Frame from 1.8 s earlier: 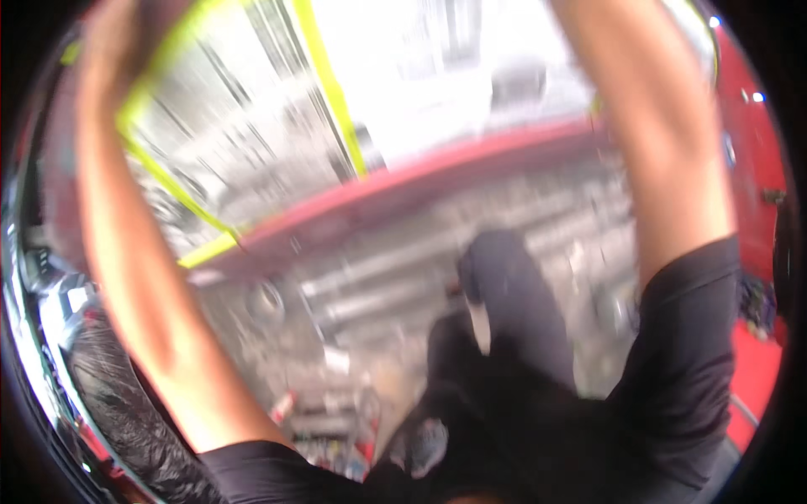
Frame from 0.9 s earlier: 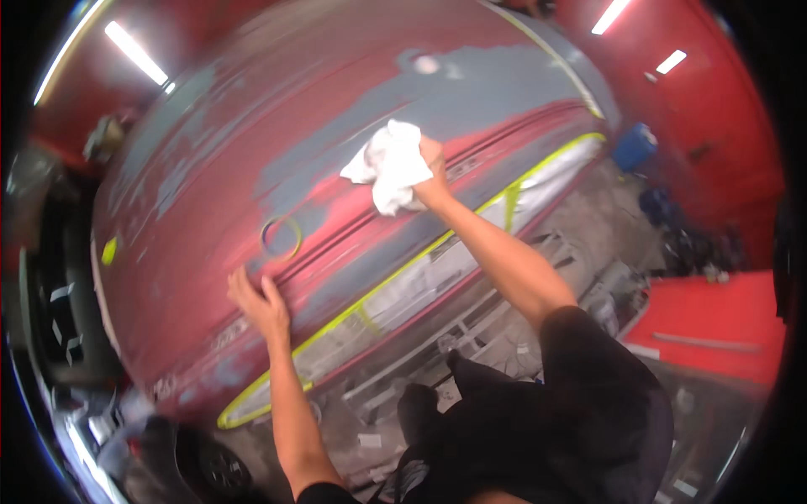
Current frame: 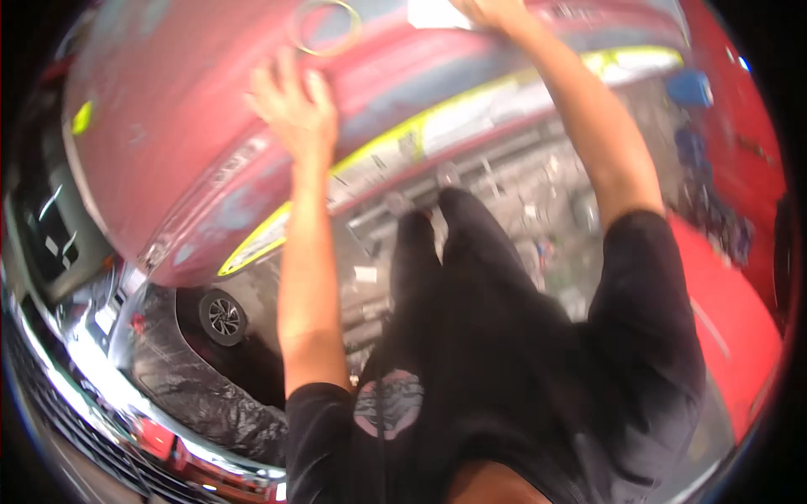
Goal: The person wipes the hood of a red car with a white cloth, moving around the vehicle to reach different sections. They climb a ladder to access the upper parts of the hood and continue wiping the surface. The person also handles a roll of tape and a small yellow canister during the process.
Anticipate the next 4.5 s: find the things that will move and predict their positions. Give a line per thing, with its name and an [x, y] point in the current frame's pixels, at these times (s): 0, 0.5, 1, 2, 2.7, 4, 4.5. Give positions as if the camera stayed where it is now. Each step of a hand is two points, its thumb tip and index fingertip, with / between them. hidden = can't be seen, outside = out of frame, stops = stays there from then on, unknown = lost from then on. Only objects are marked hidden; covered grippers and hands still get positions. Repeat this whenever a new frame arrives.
white cloth: [439, 13] outside outside [165, 31] [151, 32] [128, 235] outside
roll of yellow masking tape: [325, 26] [307, 35] [129, 242] [137, 230] [137, 229] [142, 230] [143, 225]
left hand: [315, 72]/[287, 49] [324, 63]/[308, 52] [147, 232]/[141, 234] [158, 224]/[149, 228] stops
right hand: outside outside outside [166, 53]/[153, 39] [150, 44]/[143, 34] [136, 248]/[132, 253] [190, 9]/outside

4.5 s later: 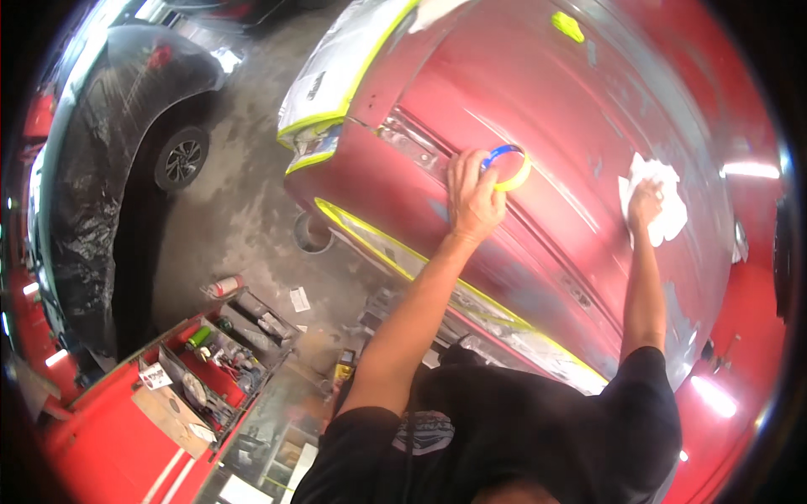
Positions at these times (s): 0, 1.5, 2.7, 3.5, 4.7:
white cloth: [653, 198] [575, 161] [574, 158] [578, 163] [591, 241]
roll of yellow masking tape: [506, 168] [532, 140] [532, 140] [532, 140] [514, 130]
left hand: [496, 186]/[495, 173] [335, 111]/[325, 131] [337, 102]/[334, 96] [312, 194]/[301, 172] [521, 173]/[526, 148]
right hand: [640, 180]/[651, 174] [559, 160]/[569, 137] [562, 159]/[571, 136] [564, 162]/[574, 140] [578, 261]/[586, 236]

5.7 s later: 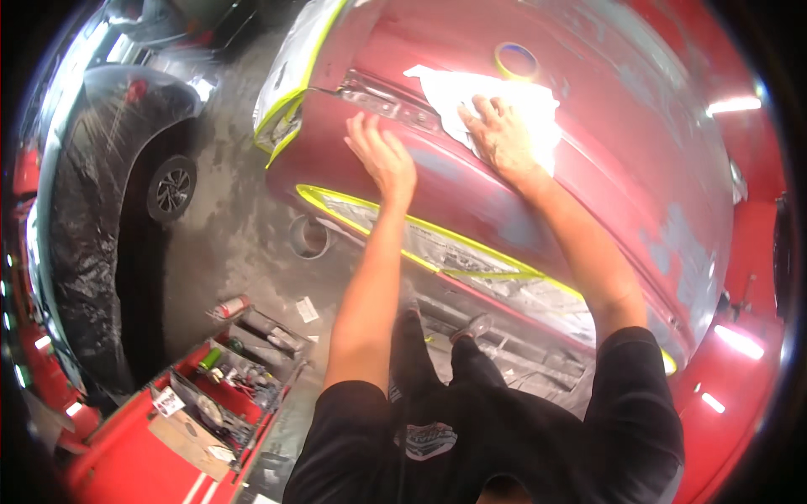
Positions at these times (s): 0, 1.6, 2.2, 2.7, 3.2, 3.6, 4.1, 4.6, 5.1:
white cloth: [494, 113] [408, 90] [523, 189] [588, 237] [634, 274] [668, 316] [664, 337] [662, 322] [678, 345]
roll of yellow masking tape: [516, 60] [516, 60] [516, 60] [528, 67] [486, 50] [639, 182] [640, 184] [640, 179] [636, 174]
left hand: [387, 133]/[372, 117] [398, 135]/[380, 122] [377, 136]/[363, 119] [532, 118]/[532, 84] [518, 87]/[507, 68] [640, 213]/[639, 200] [647, 215]/[646, 200] [646, 213]/[643, 200] [645, 207]/[642, 193]
right hand: [475, 130]/[463, 107] [390, 124]/[385, 103] [523, 214]/[520, 188] [577, 260]/[583, 241] [619, 289]/[624, 278] [654, 320]/[659, 310] [654, 335]/[664, 328] [656, 339]/[662, 333] [676, 339]/[680, 334]

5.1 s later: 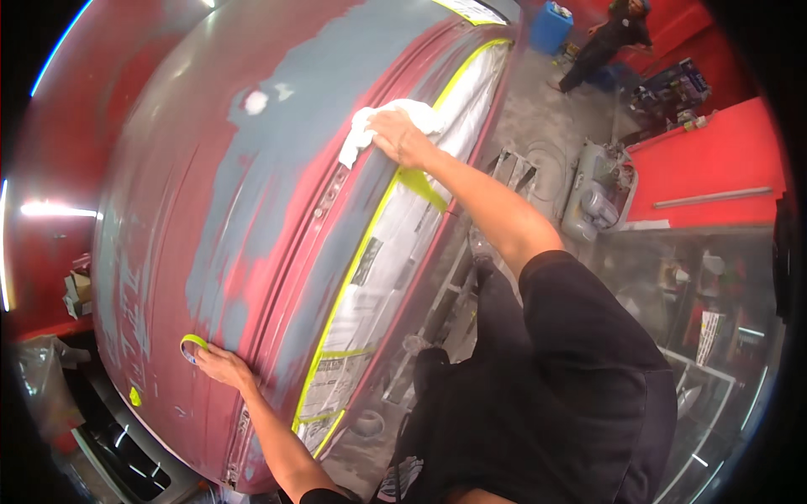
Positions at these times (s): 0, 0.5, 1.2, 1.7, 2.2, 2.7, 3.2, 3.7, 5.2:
white cloth: [388, 126] [446, 49] [287, 163] [420, 41] [398, 16] [222, 201] [319, 16] [183, 218] [315, 89]
roll of yellow masking tape: [194, 349] [212, 259] [206, 259] [213, 265] [225, 255] [220, 256] [225, 258] [224, 273] [248, 189]
left hand: [208, 344]/[201, 344] [231, 247]/[218, 250] [232, 245]/[216, 252] [236, 252]/[223, 256] [243, 236]/[239, 241] [235, 241]/[222, 247] [239, 239]/[230, 245] [238, 252]/[226, 264] [275, 173]/[260, 178]
right hand: [376, 139]/[369, 130] [445, 52]/[439, 46] [303, 179]/[290, 175] [394, 56]/[387, 46] [396, 31]/[386, 21] [235, 219]/[213, 215] [333, 20]/[325, 20] [197, 230]/[189, 233] [321, 110]/[303, 98]

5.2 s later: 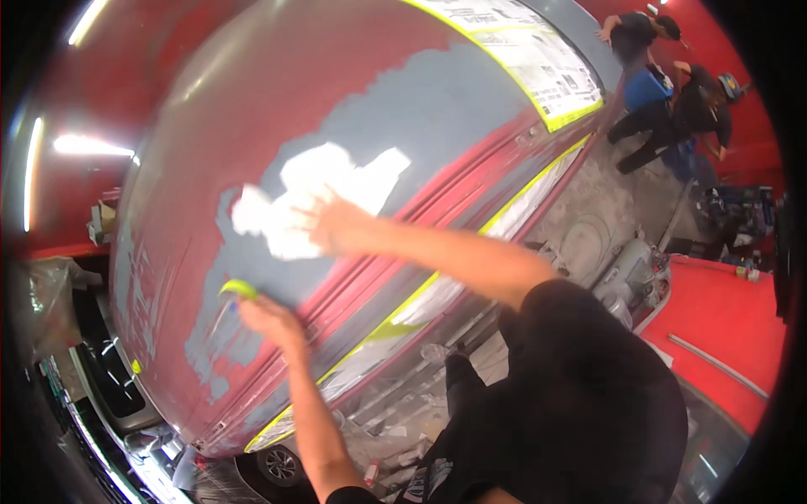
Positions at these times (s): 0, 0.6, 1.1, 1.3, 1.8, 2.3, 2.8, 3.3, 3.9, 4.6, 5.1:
white cloth: [318, 197] [322, 79] [435, 28] [284, 76] [393, 6] [468, 55] [517, 123] [474, 164] [514, 174] [555, 132] [559, 130]
roll of yellow masking tape: [238, 296] [293, 251] [297, 254] [296, 253] [297, 256] [289, 251] [289, 238] stops
left hand: [261, 297]/[248, 294] [319, 256]/[309, 253] [323, 259]/[308, 252] [323, 258]/[304, 248] [320, 263]/[295, 249] [312, 256]/[292, 250] [310, 240]/[293, 236] stops
right hand: [319, 230]/[302, 207] [295, 106]/[291, 90] [405, 34]/[407, 26] [268, 101]/[261, 86] [371, 4]/[381, 3] [448, 55]/[459, 45] [500, 145]/[505, 135] [480, 192]/[476, 183] [496, 180]/[505, 162] [552, 146]/[554, 132] [555, 146]/[544, 130]

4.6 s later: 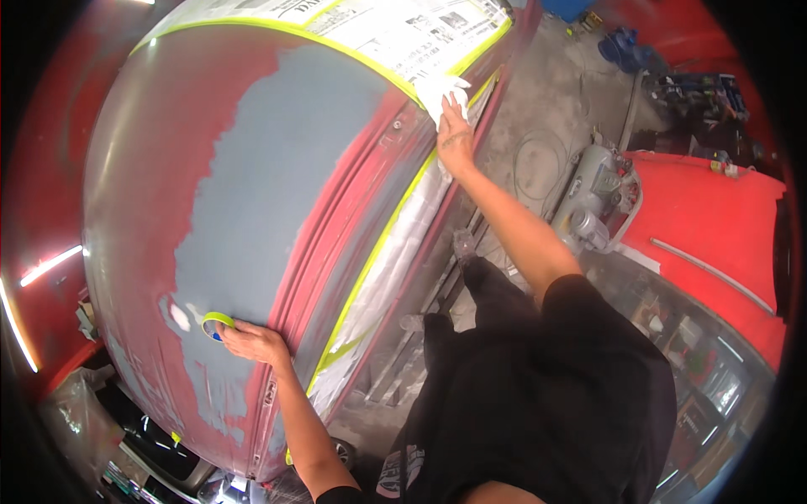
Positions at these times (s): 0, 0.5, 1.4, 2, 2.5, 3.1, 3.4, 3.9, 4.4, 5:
white cloth: [443, 97] [444, 96] [341, 243] [291, 350] [310, 271] [361, 204] [291, 302] [295, 359] [272, 404] [261, 437]
roll of yellow masking tape: [219, 326] [218, 324] [218, 319] [387, 406] [404, 423] [383, 432] [406, 435] [412, 430] [437, 434] [409, 442]
left hand: [235, 320]/[221, 321] [235, 318]/[223, 318] [239, 312]/[231, 311] [399, 408]/[398, 404] [409, 421]/[408, 418] [388, 431]/[388, 429] [408, 431]/[411, 432] [418, 429]/[419, 426] [440, 433]/[442, 429] [412, 442]/[413, 439]
right hand: [443, 115]/[441, 97] [444, 117]/[425, 102] [338, 277]/[321, 256] [302, 368]/[295, 362] [305, 282]/[295, 275] [373, 200]/[363, 179] [317, 308]/[295, 303] [307, 366]/[288, 373] [285, 410]/[269, 412] [269, 441]/[257, 442]

